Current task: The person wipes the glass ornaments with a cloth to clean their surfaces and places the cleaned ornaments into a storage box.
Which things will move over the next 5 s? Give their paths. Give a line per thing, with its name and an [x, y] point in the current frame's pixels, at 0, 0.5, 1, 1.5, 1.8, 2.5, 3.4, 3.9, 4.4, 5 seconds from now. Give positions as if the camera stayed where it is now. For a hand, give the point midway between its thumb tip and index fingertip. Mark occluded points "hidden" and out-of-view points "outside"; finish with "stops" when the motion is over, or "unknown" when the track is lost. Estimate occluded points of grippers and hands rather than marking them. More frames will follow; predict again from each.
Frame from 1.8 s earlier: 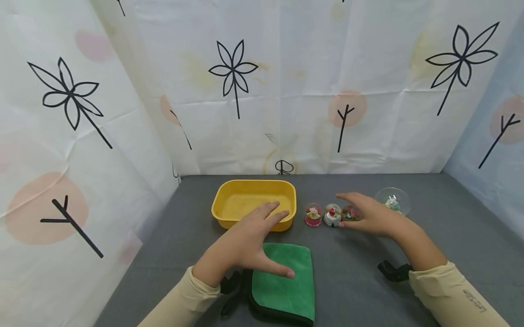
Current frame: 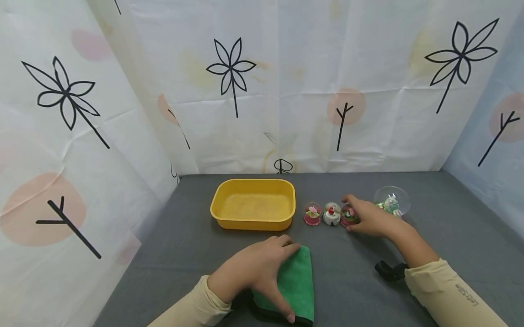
green and black cloth: [282, 283] [282, 283] [282, 283] [282, 283] [282, 283] [284, 283] [289, 279] [288, 242] [285, 227] [283, 233]
small glass globe with pink base: [349, 216] [349, 218] [349, 218] [349, 219] [349, 219] [348, 219] [345, 218] [338, 203] [324, 216] [314, 231]
left hand: [300, 277] [298, 278] [296, 280] [296, 282] [296, 283] [296, 282] [294, 280] [293, 242] [289, 228] [294, 231]
right hand: [342, 216] [345, 218] [348, 224] [348, 226] [347, 226] [348, 226] [346, 226] [341, 210] [331, 223] [319, 235]

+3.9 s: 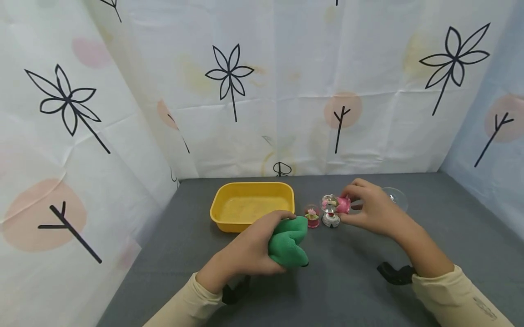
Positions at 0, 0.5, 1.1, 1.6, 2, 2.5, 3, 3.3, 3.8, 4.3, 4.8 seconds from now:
green and black cloth: [287, 243] [283, 228] [282, 234] [281, 238] [278, 237] [274, 233] [272, 233] stops
small glass globe with pink base: [336, 204] [322, 218] [312, 232] [304, 232] [298, 232] [296, 228] [290, 227] stops
left hand: [292, 244] [288, 229] [292, 232] [296, 238] [294, 237] [291, 233] stops
right hand: [340, 211] [329, 224] [317, 236] [311, 236] [306, 238] [308, 237] [304, 235] [301, 230] [306, 234] [305, 237] [300, 232]

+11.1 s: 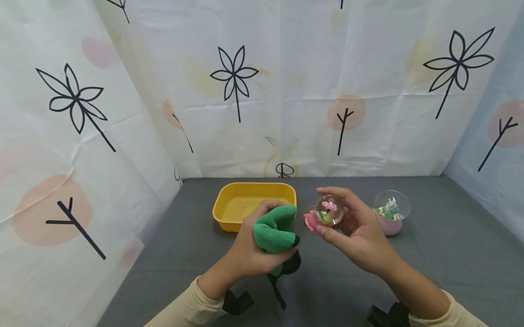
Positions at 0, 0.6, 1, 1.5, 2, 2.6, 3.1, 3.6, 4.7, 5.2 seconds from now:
small glass globe with pink base: [325, 213] [316, 221] [314, 227] [311, 232] [306, 230] [300, 229] [297, 228] stops
right hand: [317, 212] [310, 222] [310, 233] [308, 240] [308, 232] [304, 235] [305, 233] [305, 227] [304, 238] [303, 234]

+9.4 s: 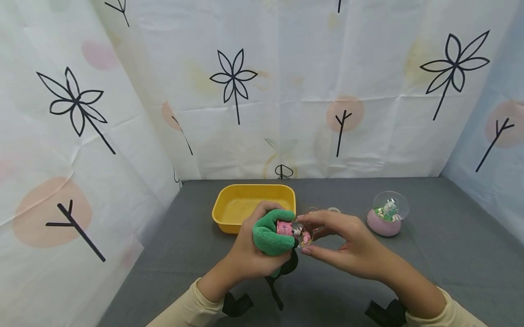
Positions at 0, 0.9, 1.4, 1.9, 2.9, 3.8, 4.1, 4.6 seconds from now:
green and black cloth: [273, 236] [273, 237] [274, 237] [271, 232] [245, 213] [215, 201] [205, 199] [183, 197]
small glass globe with pink base: [295, 232] [297, 233] [301, 231] [315, 217] [314, 216] [311, 216] [307, 214] [283, 198]
left hand: [288, 233] [288, 234] [289, 234] [283, 229] [255, 207] [226, 191] [216, 188] [198, 184]
right hand: [302, 241] [303, 237] [308, 230] [319, 215] [318, 216] [313, 216] [308, 211] [280, 193]

